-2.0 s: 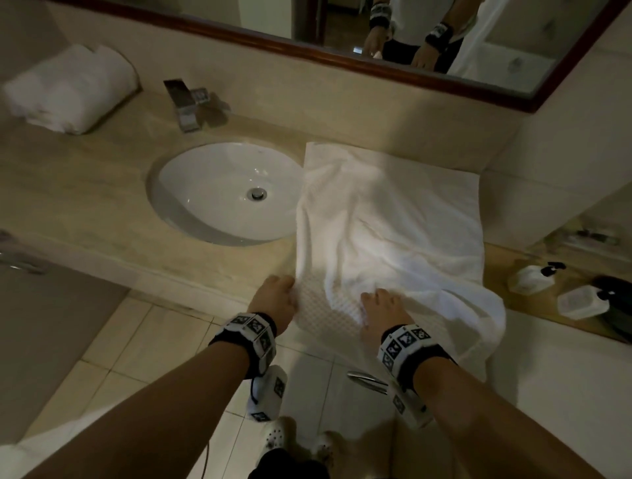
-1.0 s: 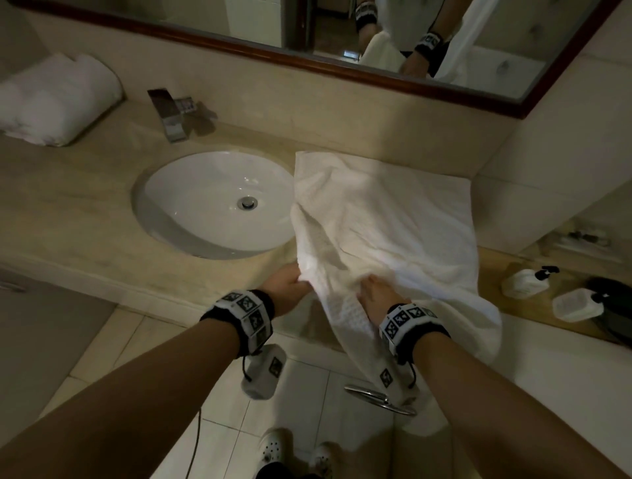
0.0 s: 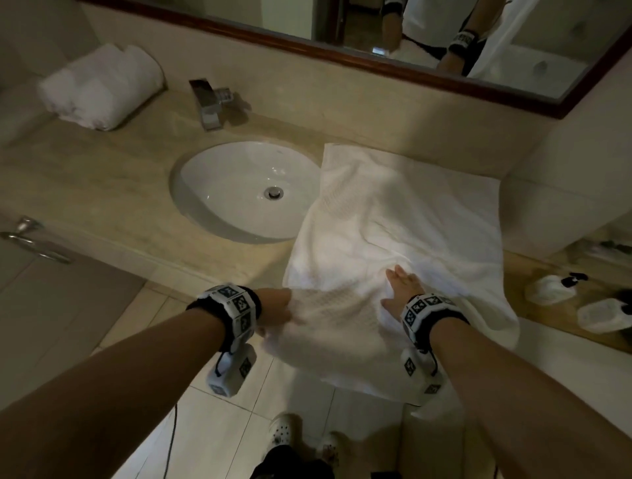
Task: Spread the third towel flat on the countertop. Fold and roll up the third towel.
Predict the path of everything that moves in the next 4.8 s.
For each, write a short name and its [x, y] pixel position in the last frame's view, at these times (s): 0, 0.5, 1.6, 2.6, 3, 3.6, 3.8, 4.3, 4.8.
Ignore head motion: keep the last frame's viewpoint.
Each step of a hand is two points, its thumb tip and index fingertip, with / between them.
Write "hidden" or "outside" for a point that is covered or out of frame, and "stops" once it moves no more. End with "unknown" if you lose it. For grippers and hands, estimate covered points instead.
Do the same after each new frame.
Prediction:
white textured towel: [395, 267] [395, 265] [390, 268] [388, 263] [389, 264] [392, 265] [355, 254] [339, 250] [392, 266]
left hand: [289, 318]/[288, 307] [351, 325]/[355, 287] [403, 353]/[410, 334] [413, 319]/[431, 283] [431, 337]/[437, 302] [407, 253]/[398, 266] [323, 232]/[323, 265] [289, 264]/[294, 264] [358, 244]/[352, 239]
right hand: [381, 299]/[389, 270] [402, 311]/[418, 286] [483, 374]/[500, 373] [484, 332]/[499, 341] [488, 321]/[481, 317] [435, 241]/[455, 251] [339, 218]/[349, 228] [338, 247]/[343, 226] [425, 238]/[435, 230]

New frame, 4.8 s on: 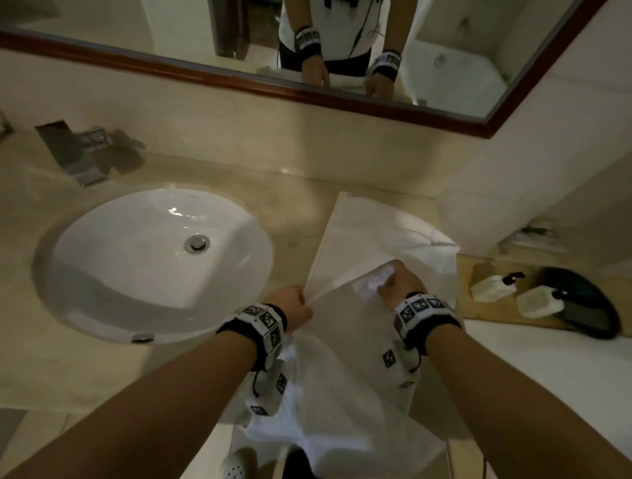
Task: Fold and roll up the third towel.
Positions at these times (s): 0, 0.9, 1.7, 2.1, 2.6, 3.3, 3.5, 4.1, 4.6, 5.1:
white textured towel: [354, 326] [362, 299] [360, 285] [362, 284] [361, 276] [358, 298] [357, 309] [355, 310] [362, 321] [356, 333]
left hand: [311, 310]/[303, 305] [324, 275]/[323, 277] [321, 231]/[325, 225] [335, 234]/[338, 230] [338, 191]/[324, 189] [335, 223]/[327, 198] [348, 273]/[350, 271] [344, 340]/[345, 306] [338, 345]/[324, 340] [317, 342]/[312, 364]
right hand: [382, 283]/[389, 270] [415, 231]/[425, 201] [414, 204]/[418, 210] [427, 201]/[427, 203] [422, 209]/[423, 209] [386, 235]/[384, 233] [369, 275]/[371, 278] [363, 321]/[370, 281] [415, 361]/[433, 346] [381, 416]/[384, 408]

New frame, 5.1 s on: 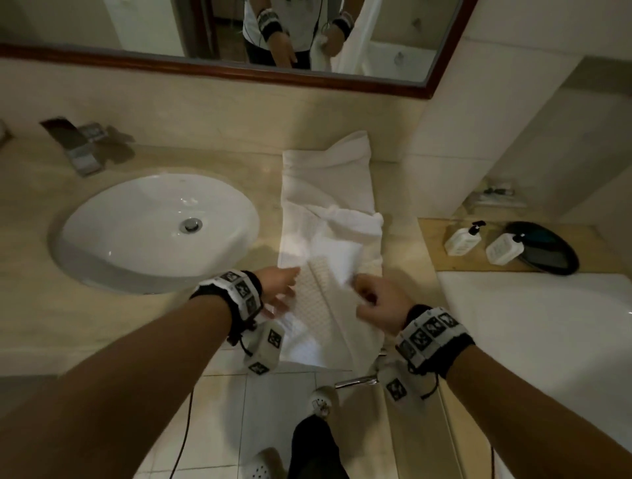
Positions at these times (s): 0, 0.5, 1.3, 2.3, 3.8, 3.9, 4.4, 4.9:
white textured towel: [331, 255] [324, 259] [325, 232] [327, 243] [324, 242] [325, 241] [327, 245] [319, 245]
left hand: [301, 272]/[300, 294] [292, 304]/[296, 292] [326, 275]/[319, 257] [320, 294]/[318, 280] [375, 338]/[339, 297] [365, 317]/[336, 283] [292, 319]/[294, 311] [289, 300]/[294, 296]
right hand: [356, 309]/[357, 301] [349, 314]/[345, 294] [349, 258]/[351, 235] [363, 313]/[370, 307] [378, 292]/[379, 291] [366, 287]/[363, 285] [397, 291]/[399, 286] [363, 324]/[353, 296]

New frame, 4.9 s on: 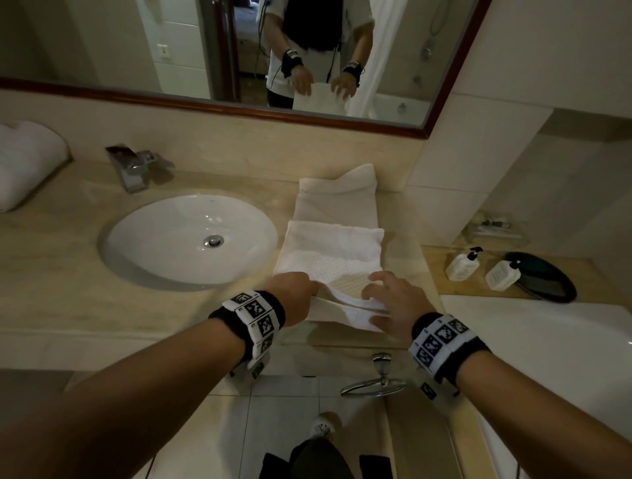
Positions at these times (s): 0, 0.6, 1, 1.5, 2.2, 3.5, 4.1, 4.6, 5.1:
left hand: [307, 294]/[311, 293] [287, 294]/[288, 296] [287, 310]/[277, 308] [281, 298]/[283, 303] [348, 302]/[338, 303] [323, 351]/[332, 305] [328, 343]/[331, 307] [321, 305]/[320, 295] [330, 309]/[330, 293]
right hand: [370, 318]/[362, 294] [378, 320]/[395, 319] [392, 322]/[398, 321] [387, 314]/[394, 314] [339, 338]/[345, 290] [364, 336]/[361, 314] [376, 334]/[375, 316] [381, 336]/[378, 316] [377, 326]/[371, 317]

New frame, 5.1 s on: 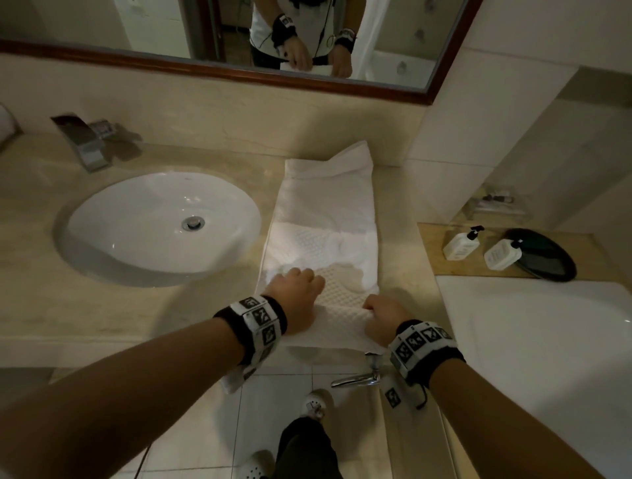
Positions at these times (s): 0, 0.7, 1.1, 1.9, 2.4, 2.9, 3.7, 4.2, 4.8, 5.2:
white textured towel: [324, 249] [322, 244] [322, 237] [317, 241] [317, 240] [317, 248] [328, 260] [327, 261] [330, 265] [322, 269]
left hand: [317, 307]/[317, 288] [316, 308]/[319, 288] [313, 320]/[320, 284] [330, 318]/[322, 280] [326, 302]/[323, 274] [316, 316]/[317, 301] [308, 305]/[316, 292] [327, 320]/[330, 275] [338, 308]/[330, 273] [338, 308]/[325, 285]
right hand: [369, 323]/[363, 312] [347, 351]/[346, 313] [340, 310]/[341, 290] [324, 319]/[329, 276] [336, 304]/[339, 282] [333, 328]/[327, 275] [337, 330]/[336, 280] [344, 307]/[334, 271] [332, 317]/[330, 264] [336, 318]/[324, 275]

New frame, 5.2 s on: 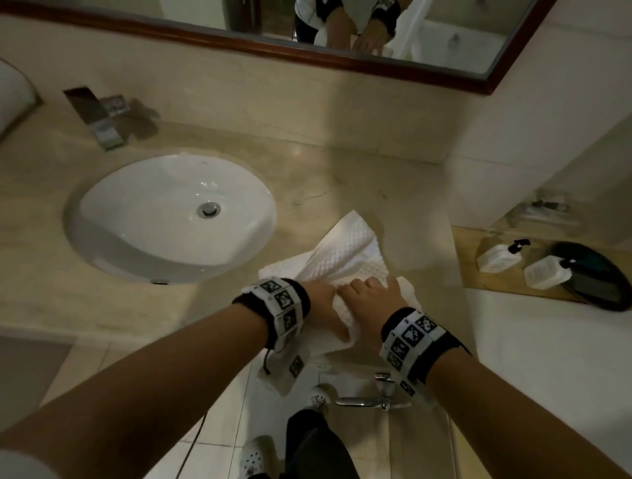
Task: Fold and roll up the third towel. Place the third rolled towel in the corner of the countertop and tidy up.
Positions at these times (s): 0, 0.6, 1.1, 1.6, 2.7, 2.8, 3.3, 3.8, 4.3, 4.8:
white textured towel: [338, 282] [316, 282] [321, 271] [326, 276] [334, 308] [332, 298] [321, 289] [318, 276] [215, 244] outside
left hand: [351, 332]/[339, 300] [343, 347]/[336, 279] [336, 318]/[329, 283] [309, 314]/[322, 273] [325, 339]/[322, 278] [331, 327]/[317, 281] [335, 304]/[310, 286] [331, 289]/[306, 265] [227, 261]/[220, 238] outside
right hand: [347, 341]/[339, 289] [344, 340]/[341, 305] [325, 327]/[332, 284] [352, 325]/[347, 277] [350, 320]/[325, 278] [349, 298]/[329, 260] [331, 269]/[332, 282] [320, 269]/[329, 260] [209, 245]/[216, 246] outside

